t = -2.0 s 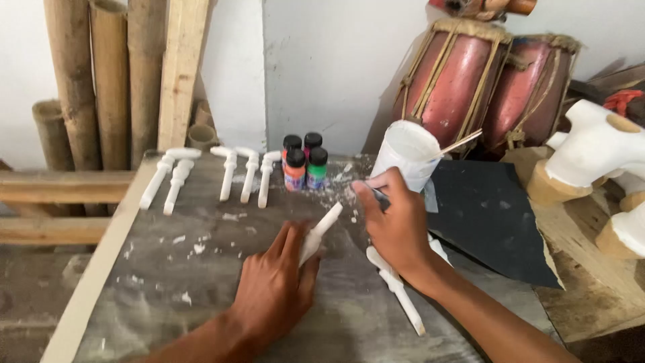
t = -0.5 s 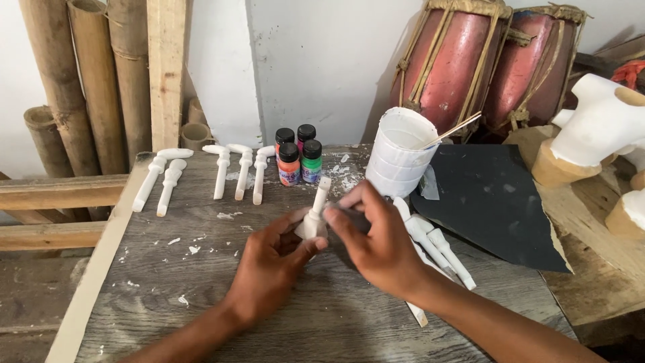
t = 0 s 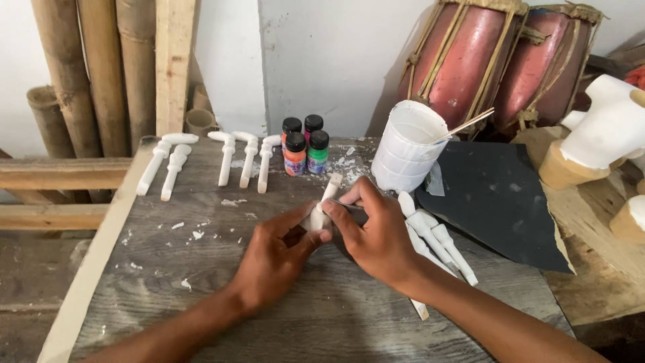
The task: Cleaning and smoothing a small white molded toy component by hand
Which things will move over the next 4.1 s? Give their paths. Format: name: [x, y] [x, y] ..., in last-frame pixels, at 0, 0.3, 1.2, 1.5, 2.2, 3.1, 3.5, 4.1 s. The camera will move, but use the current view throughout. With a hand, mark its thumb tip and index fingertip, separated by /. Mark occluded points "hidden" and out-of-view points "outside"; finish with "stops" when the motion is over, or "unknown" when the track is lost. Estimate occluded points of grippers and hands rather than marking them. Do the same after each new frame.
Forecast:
white molded toy limb piece: [321, 210] [322, 216] [316, 220] [314, 221] [319, 228] [320, 223] [323, 234] [318, 213]
small gray sandpaper scrap: [354, 213] [348, 229] [346, 232] [350, 230] [352, 228] [351, 231] [357, 226] [353, 218]
left hand: [327, 232]/[330, 210] [329, 241]/[323, 208] [321, 239]/[316, 214] [321, 241]/[315, 211] [327, 241]/[317, 222] [328, 240]/[315, 225] [333, 247]/[322, 234] [326, 238]/[313, 201]
right hand: [329, 205]/[346, 208] [321, 223]/[338, 223] [315, 228]/[337, 228] [320, 223]/[336, 224] [324, 215]/[344, 223] [325, 223]/[346, 225] [329, 215]/[349, 219] [338, 216]/[340, 208]

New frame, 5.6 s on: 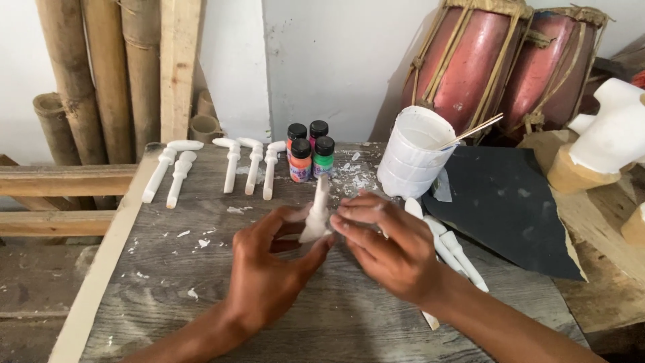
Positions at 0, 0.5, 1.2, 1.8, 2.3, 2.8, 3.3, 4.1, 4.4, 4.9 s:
small gray sandpaper scrap: [336, 220] [336, 219] [337, 217] [348, 203] [342, 212] [343, 213] [346, 207] hidden hidden [341, 212]
left hand: [332, 245]/[316, 221] [333, 244]/[316, 223] [328, 248]/[314, 224] [329, 251]/[317, 224] [332, 240]/[331, 221] [332, 239]/[342, 229] [328, 236]/[339, 227] [323, 235]/[339, 217] [323, 236]/[337, 229] [325, 238]/[336, 231]
right hand: [336, 224]/[334, 221] [331, 229]/[335, 221] [331, 238]/[336, 225] [333, 240]/[331, 229] [342, 223]/[344, 216] [345, 221]/[345, 217] [344, 218]/[346, 212] [340, 232]/[339, 229] [339, 227]/[343, 220] [347, 220]/[341, 219]

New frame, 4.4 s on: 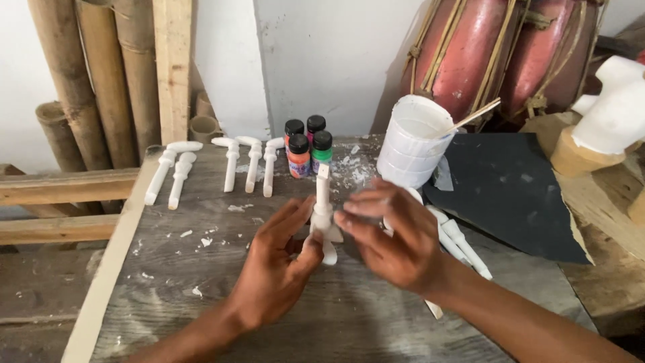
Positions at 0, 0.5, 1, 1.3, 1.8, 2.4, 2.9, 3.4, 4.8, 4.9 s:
left hand: [322, 233]/[336, 225] [324, 235]/[335, 227] [331, 243]/[333, 200] [339, 242]/[326, 218] [334, 240]/[320, 214] [342, 243]/[320, 219] [342, 245]/[327, 217] [340, 243]/[332, 208] [336, 241]/[331, 204] [336, 241]/[337, 205]
right hand: [338, 223]/[341, 216] [346, 216]/[339, 215] [342, 222]/[339, 221] [347, 219]/[340, 220] [344, 219]/[340, 219] [358, 211]/[354, 212] [348, 219]/[345, 218] [352, 215]/[345, 213] [349, 213]/[351, 214] [341, 225]/[345, 221]

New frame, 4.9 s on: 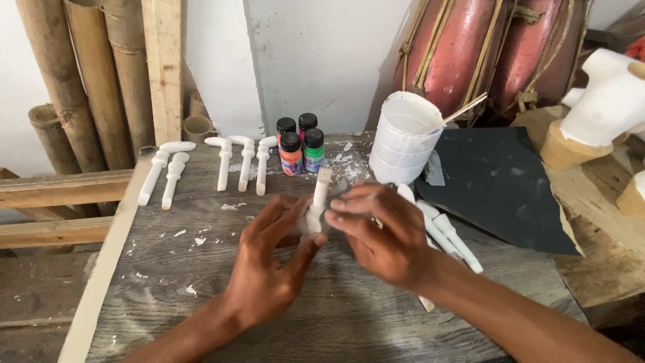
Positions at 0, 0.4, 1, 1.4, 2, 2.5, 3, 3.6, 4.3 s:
left hand: [324, 236]/[325, 201] [325, 234]/[327, 200] [324, 236]/[324, 201] [325, 236]/[327, 203] [327, 236]/[310, 218] [327, 234]/[307, 219] [325, 234]/[320, 197] [321, 233]/[329, 206] [314, 227]/[333, 214]
right hand: [329, 221]/[333, 216] [331, 218]/[331, 215] [345, 202]/[338, 204] [331, 216]/[337, 210] [337, 214]/[331, 216] [330, 216]/[333, 216] [348, 201]/[341, 209] [341, 212]/[339, 213] [338, 215]/[336, 215]

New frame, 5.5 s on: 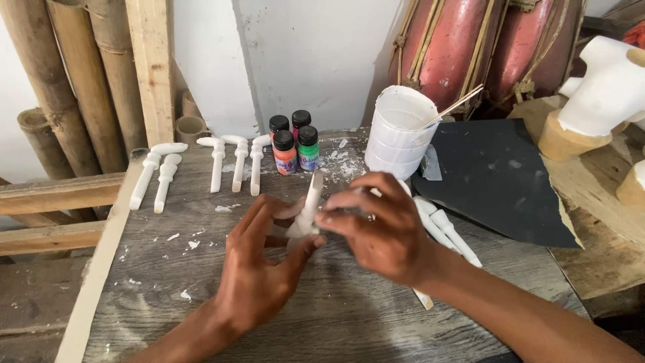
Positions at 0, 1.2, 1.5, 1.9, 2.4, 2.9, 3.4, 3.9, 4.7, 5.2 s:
white molded toy limb piece: [306, 215] [309, 218] [312, 216] [307, 215] [308, 217] [304, 219] [305, 221] [309, 223] [307, 213] [322, 209]
small gray sandpaper scrap: [321, 215] hidden hidden [325, 215] [325, 206] hidden hidden hidden [330, 209] [331, 206]
left hand: [323, 240]/[305, 219] [325, 244]/[302, 222] [323, 241]/[308, 211] [319, 240]/[306, 210] [322, 242]/[305, 212] [321, 239]/[298, 222] [323, 239]/[298, 220] [321, 245]/[297, 227] [331, 239]/[305, 205] [332, 245]/[317, 194]
right hand: [331, 215]/[325, 218] [331, 214]/[331, 217] [347, 199]/[336, 209] [324, 223]/[329, 225] [336, 207]/[331, 210] [320, 224]/[324, 223] [323, 217]/[327, 220] [344, 203]/[335, 212] [336, 210]/[333, 203] [344, 208]/[337, 204]

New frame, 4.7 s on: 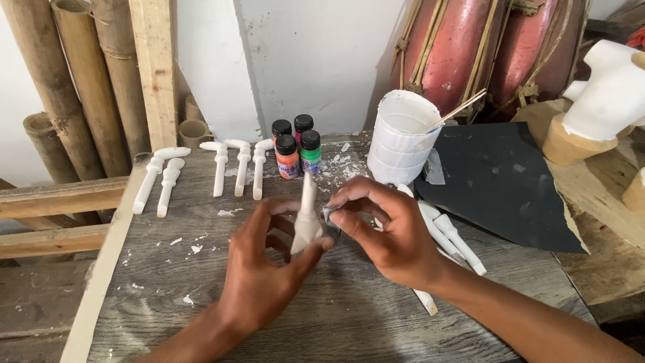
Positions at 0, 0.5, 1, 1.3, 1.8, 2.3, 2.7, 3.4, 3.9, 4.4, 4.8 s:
white molded toy limb piece: [307, 220] [322, 215] [316, 223] [316, 221] [310, 221] [314, 222] [309, 223] [312, 222] [311, 223] [318, 213] [323, 221]
small gray sandpaper scrap: [331, 216] [331, 213] [322, 227] [332, 214] [326, 217] [329, 219] [315, 234] [324, 222] [321, 222] [320, 229] [325, 213]
left hand: [331, 245]/[306, 211] [332, 252]/[318, 201] [326, 250]/[315, 214] [328, 253]/[307, 218] [314, 250]/[298, 226] [318, 252]/[304, 223] [314, 251]/[297, 235] [325, 253]/[300, 232] [322, 257]/[303, 236] [319, 244]/[317, 208] [322, 243]/[328, 207]
right hand: [337, 217]/[333, 209] [344, 215]/[337, 211] [335, 217]/[328, 220] [359, 208]/[339, 215] [339, 215]/[333, 219] [344, 214]/[333, 219] [334, 225]/[323, 229] [324, 224]/[330, 221] [336, 226]/[326, 221] [329, 237]/[320, 226] [331, 222]/[336, 217]

